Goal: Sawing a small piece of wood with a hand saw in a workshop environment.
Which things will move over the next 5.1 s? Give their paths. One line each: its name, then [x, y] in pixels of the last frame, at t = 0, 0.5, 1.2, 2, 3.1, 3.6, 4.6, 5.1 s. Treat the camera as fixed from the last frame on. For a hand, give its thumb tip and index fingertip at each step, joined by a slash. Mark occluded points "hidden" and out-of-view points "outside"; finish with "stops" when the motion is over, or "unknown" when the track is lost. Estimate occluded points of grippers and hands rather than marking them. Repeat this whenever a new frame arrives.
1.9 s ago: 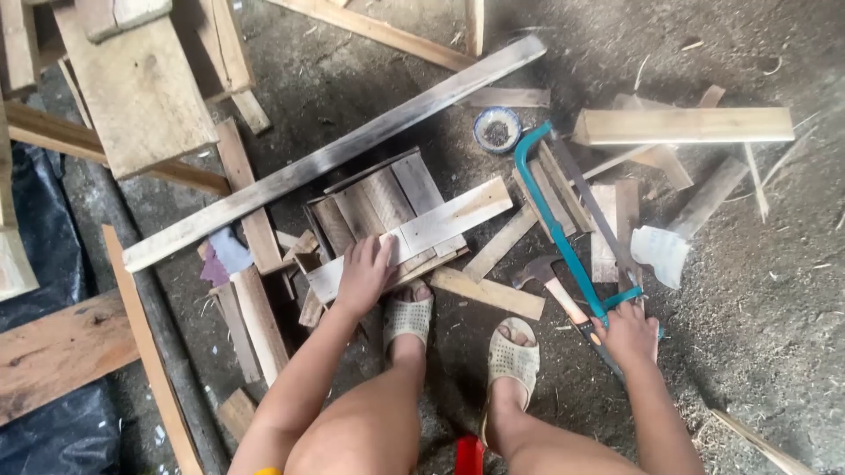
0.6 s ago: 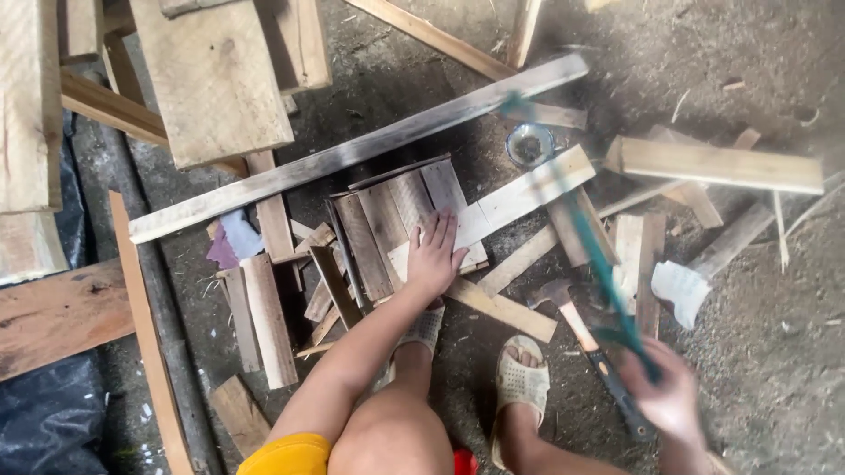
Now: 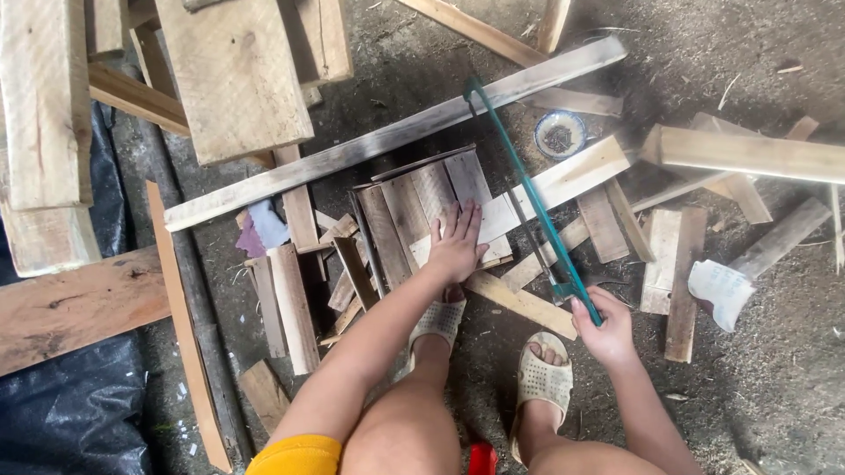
teal hacksaw: [535, 205] [520, 216] [527, 211] [554, 271] [576, 278] [590, 281] [568, 228] [542, 216]
pale flat wooden slat: [520, 203] [522, 203] [524, 202] [524, 209] [522, 216] [535, 221] [529, 215] [531, 213]
right hand: [574, 299]/[575, 324] [563, 305]/[566, 316] [565, 297]/[567, 311] [594, 372]/[601, 392] [625, 381]/[625, 406] [638, 394]/[640, 432] [606, 342]/[604, 364] [578, 309]/[579, 335]

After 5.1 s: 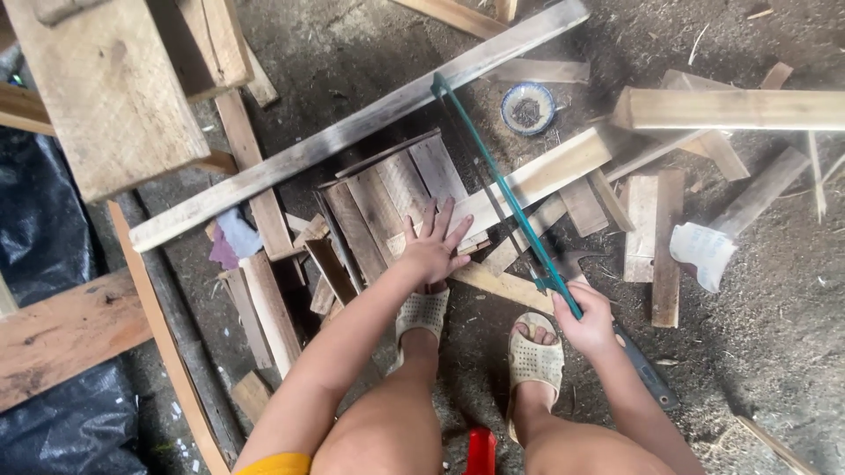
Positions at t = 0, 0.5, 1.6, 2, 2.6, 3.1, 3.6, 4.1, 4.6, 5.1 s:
teal hacksaw: [511, 199] [506, 214] [518, 225] [522, 228] [525, 240] [492, 186] [516, 223] [523, 208] [527, 217] [555, 250]
pale flat wooden slat: [500, 197] [499, 199] [493, 186] [490, 187] [501, 191] [498, 189] [493, 182] [492, 182] [493, 181] [501, 194]
left hand: [471, 257]/[471, 219] [472, 253]/[471, 218] [473, 259]/[475, 216] [473, 249]/[470, 213] [481, 219]/[456, 183] [482, 215]/[461, 183] [481, 211]/[459, 181] [480, 216]/[460, 182] [481, 210]/[460, 180] [468, 231]/[470, 208]
right hand: [555, 291]/[559, 317] [556, 304]/[567, 323] [572, 316]/[576, 337] [576, 318]/[583, 333] [581, 330]/[591, 348] [530, 269]/[536, 289] [568, 313]/[583, 335] [577, 296]/[594, 323] [580, 305]/[586, 327] [616, 355]/[621, 385]

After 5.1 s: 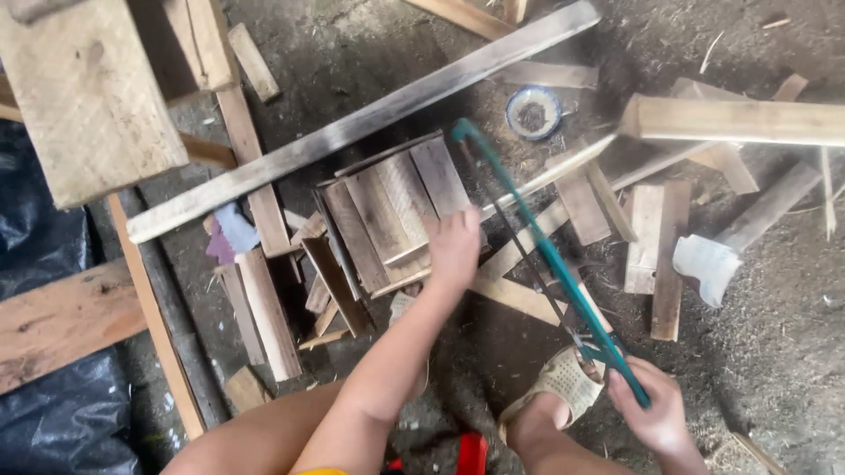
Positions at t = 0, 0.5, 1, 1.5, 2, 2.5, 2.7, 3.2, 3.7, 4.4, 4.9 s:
teal hacksaw: [554, 263] [571, 300] [570, 305] [569, 302] [565, 301] [557, 271] [551, 257] [542, 252] [540, 251] [543, 254] [562, 288]
pale flat wooden slat: [502, 202] [508, 229] [507, 229] [508, 227] [508, 225] [512, 216] stops
left hand: [467, 238]/[470, 215] [472, 244]/[480, 253] [488, 241]/[479, 256] [474, 260]/[486, 248] [471, 255]/[484, 245] [465, 245]/[480, 233] [465, 244]/[479, 233] [463, 247]/[478, 236] [468, 247]/[478, 238] [470, 247]/[480, 235] [469, 236]/[478, 233]
right hand: [612, 374]/[615, 404] [626, 418]/[623, 443] [622, 422]/[618, 441] [621, 420]/[616, 436] [619, 422]/[618, 435] [602, 398]/[598, 423] [591, 387]/[586, 410] [581, 372]/[581, 396] [583, 373]/[581, 398] [586, 376]/[586, 399] [614, 411]/[616, 435]

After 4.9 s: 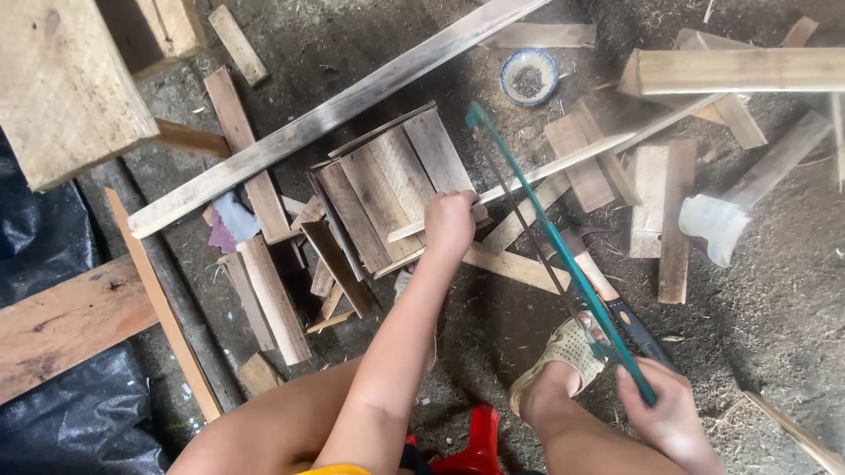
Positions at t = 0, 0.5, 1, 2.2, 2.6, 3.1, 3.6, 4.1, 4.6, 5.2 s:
teal hacksaw: [564, 253] [561, 248] [531, 238] [504, 183] [497, 185] [528, 231] [542, 237] [523, 220] [533, 246] [543, 212]
pale flat wooden slat: [510, 186] [496, 181] [478, 184] [499, 175] [502, 184] stops
left hand: [467, 207]/[476, 203] [465, 203]/[468, 190] [453, 204]/[443, 191] [486, 218]/[451, 170] [486, 223]/[457, 173] [486, 217]/[455, 173] [486, 220]/[457, 176] stops
right hand: [620, 371]/[623, 395] [630, 355]/[636, 380] [594, 338]/[607, 363] [554, 282]/[558, 300] [550, 279]/[560, 296] [579, 331]/[579, 345] [600, 339]/[595, 352] [574, 320]/[579, 341] [586, 354]/[585, 365] [591, 327]/[595, 342]

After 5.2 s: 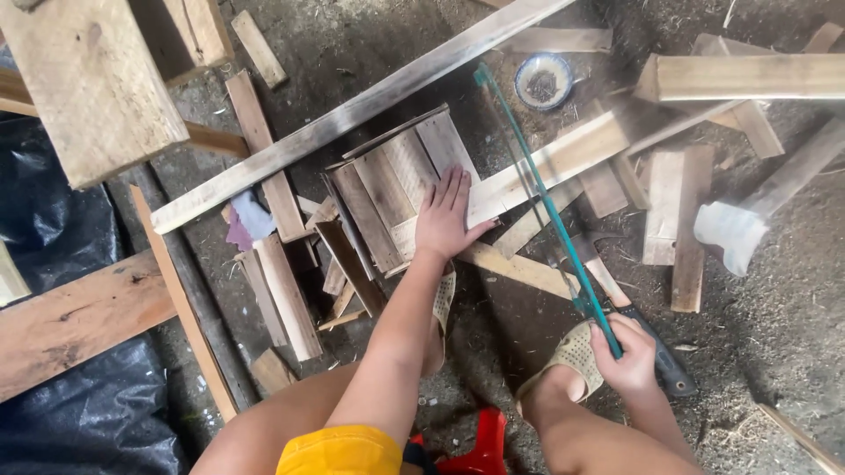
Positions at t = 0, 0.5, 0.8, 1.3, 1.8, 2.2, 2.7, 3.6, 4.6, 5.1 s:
teal hacksaw: [551, 211] [555, 207] [558, 210] [601, 212] [697, 190] [665, 175] [666, 183] [662, 187] stops
pale flat wooden slat: [512, 186] [508, 189] [511, 189] [503, 192] [457, 220] [443, 226] [441, 229] [452, 227] [452, 203] [458, 208]
left hand: [496, 221]/[466, 173] [497, 224]/[470, 173] [498, 224]/[471, 173] [481, 222]/[473, 183] [453, 237]/[413, 239] [441, 220]/[413, 222] [446, 212]/[409, 238] [430, 223]/[432, 202] [459, 216]/[424, 196] [475, 214]/[432, 224]
right hand: [596, 326]/[600, 341] [596, 313]/[598, 339] [595, 314]/[598, 342] [635, 323]/[628, 357] [679, 313]/[682, 326] [649, 284]/[672, 296] [659, 291]/[682, 290] [653, 289]/[674, 295] [649, 294]/[666, 302] [647, 294]/[664, 304]

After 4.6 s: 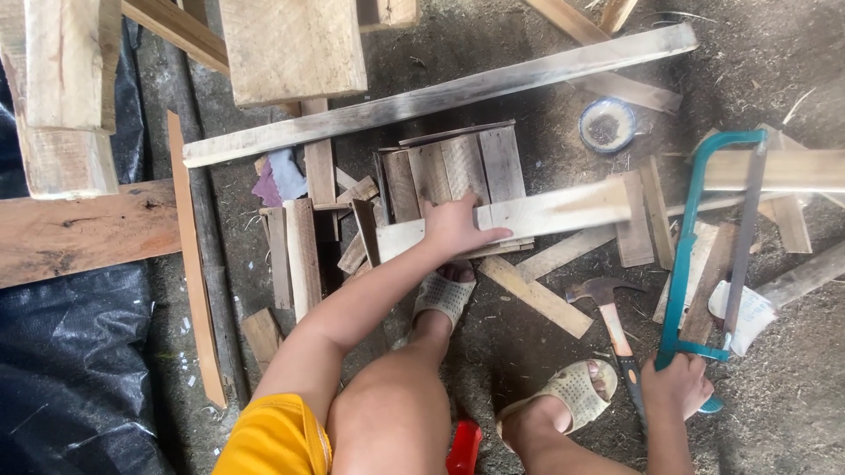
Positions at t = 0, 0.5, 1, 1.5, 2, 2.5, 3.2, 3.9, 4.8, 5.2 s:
teal hacksaw: [688, 256] [688, 255] [717, 251] [663, 217] [559, 192] [551, 190] [556, 229] [552, 232] [551, 187] [560, 251]
pale flat wooden slat: [506, 219] [510, 225] [536, 200] [545, 200] [550, 201] [548, 201] [550, 202] [551, 186] [555, 190] [556, 194]
left hand: [513, 233]/[477, 205] [527, 235]/[479, 234] [520, 231]/[516, 195] [516, 228]/[511, 185] [515, 230]/[511, 190] [516, 229]/[510, 190] [519, 227]/[513, 188] [521, 218]/[513, 182] [527, 220]/[510, 181] [528, 220]/[513, 183]
right hand: [654, 352]/[668, 364] [653, 352]/[666, 365] [653, 357]/[657, 359] [629, 364]/[620, 370] [567, 312]/[570, 326] [560, 308]/[564, 322] [572, 353]/[570, 363] [582, 347]/[579, 348] [571, 299]/[570, 310] [582, 367]/[583, 373]

